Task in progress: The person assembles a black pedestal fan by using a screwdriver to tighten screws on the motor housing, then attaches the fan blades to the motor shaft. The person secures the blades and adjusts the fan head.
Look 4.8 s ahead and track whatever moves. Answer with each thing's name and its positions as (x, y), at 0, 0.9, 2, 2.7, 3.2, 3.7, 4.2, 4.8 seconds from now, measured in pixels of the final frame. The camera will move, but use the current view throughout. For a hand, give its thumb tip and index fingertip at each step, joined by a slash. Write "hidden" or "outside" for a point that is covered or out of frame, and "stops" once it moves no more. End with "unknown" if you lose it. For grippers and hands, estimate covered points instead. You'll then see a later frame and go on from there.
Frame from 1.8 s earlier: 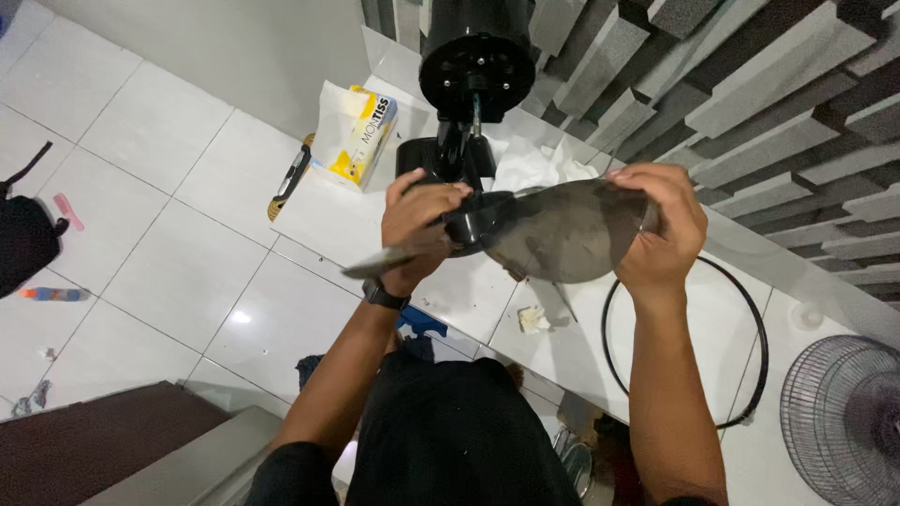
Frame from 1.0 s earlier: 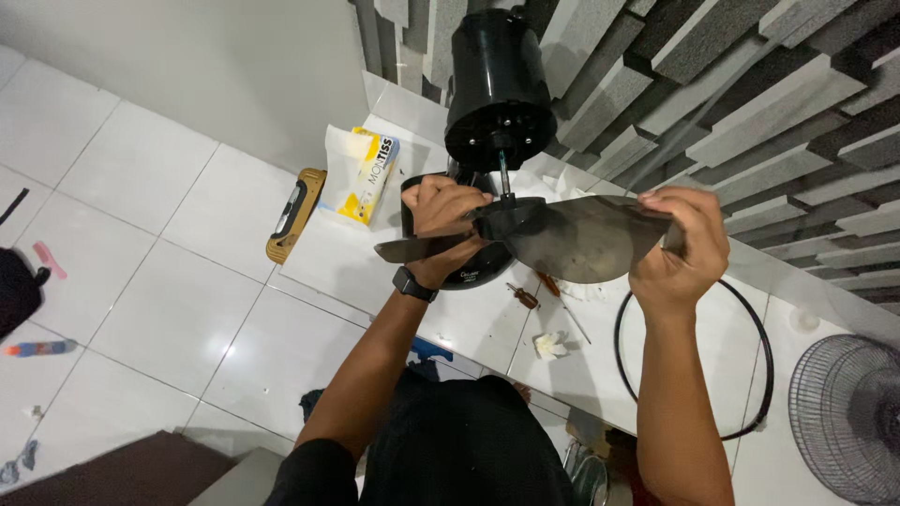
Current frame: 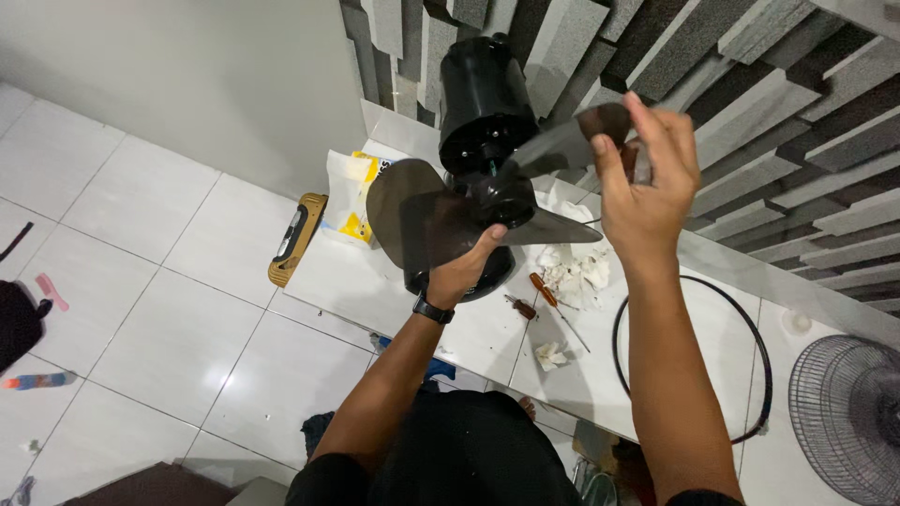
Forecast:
translucent dark fan blade propeller: (502, 201) (508, 198) (509, 182) (506, 195) (482, 176) (483, 170) (489, 177) (491, 186)
black fan body with motor: (485, 134) (489, 129) (485, 129) (481, 137) (481, 137) (454, 150) (454, 146) (456, 153)
gray blade lock nut: (640, 166) hidden hidden (605, 263) (517, 250) hidden hidden hidden
left hand: (502, 228)/(490, 213) (492, 225)/(453, 178) (504, 212)/(496, 200) (429, 213)/(413, 134) (441, 206)/(460, 59) (443, 216)/(429, 84) (440, 216)/(438, 83) (445, 216)/(444, 87)
right hand: (598, 138)/(622, 102) (530, 231)/(546, 117) (532, 200)/(543, 125) (555, 245)/(581, 219) (466, 231)/(521, 197) (474, 238)/(537, 194) (471, 242)/(530, 202) (472, 243)/(521, 197)

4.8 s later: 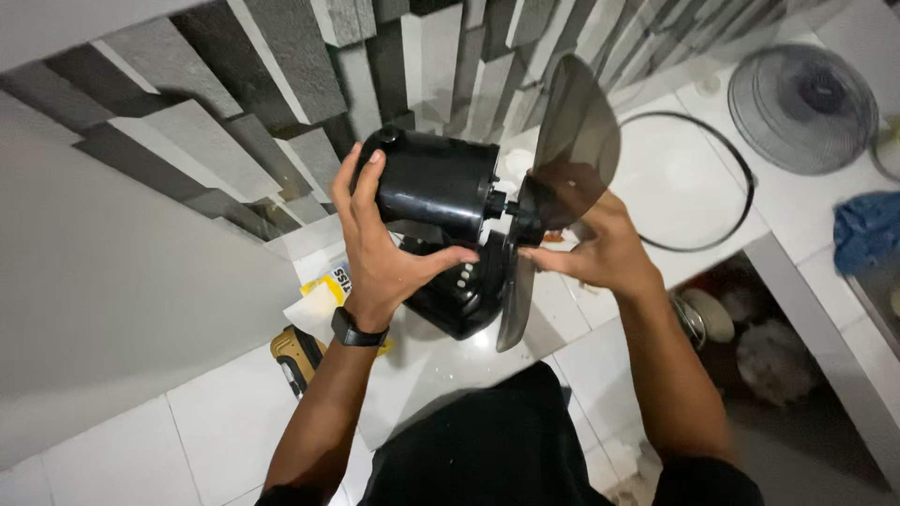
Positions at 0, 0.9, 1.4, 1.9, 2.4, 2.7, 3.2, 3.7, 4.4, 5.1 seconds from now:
translucent dark fan blade propeller: (534, 214) (563, 172) (534, 163) (550, 163) (543, 165) (544, 159) (538, 156) (547, 158) (520, 187) (529, 199)
black fan body with motor: (436, 197) (455, 131) (455, 131) (455, 131) (455, 131) (455, 131) (455, 131) (455, 131) (453, 157) (422, 165)
gray blade lock nut: hidden (590, 150) (574, 163) (549, 155) (520, 170) (519, 173) (516, 169) (570, 157) hidden hidden
left hand: (477, 255)/(378, 152) (558, 226)/(533, 192) (508, 209)/(521, 190) (534, 182)/(547, 160) (523, 193)/(510, 146) (531, 190)/(509, 164) (528, 192)/(504, 192) (534, 213)/(495, 161) (478, 175)/(487, 138) (478, 183)/(468, 139)
right hand: (519, 256)/(531, 184) (579, 167)/(575, 148) (585, 164)/(559, 161) (532, 180)/(558, 131) (503, 196)/(524, 156) (501, 198)/(524, 155) (503, 197)/(528, 150) (562, 173)/(565, 159) (509, 222)/(504, 139) (520, 237)/(509, 156)

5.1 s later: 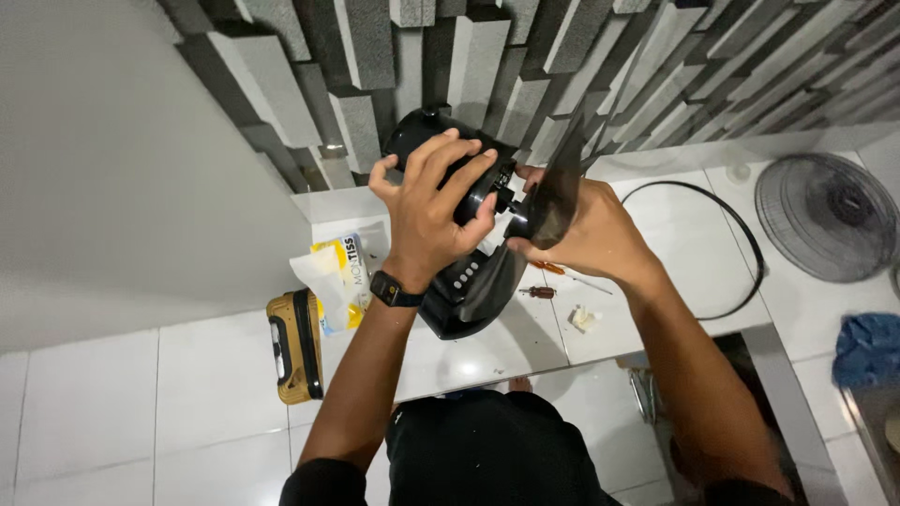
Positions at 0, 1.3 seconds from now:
translucent dark fan blade propeller: (532, 221) (650, 240)
black fan body with motor: (447, 169) (495, 172)
left hand: (491, 196)/(491, 156) (576, 291)/(582, 283)
right hand: (516, 251)/(524, 181) (634, 247)/(663, 227)

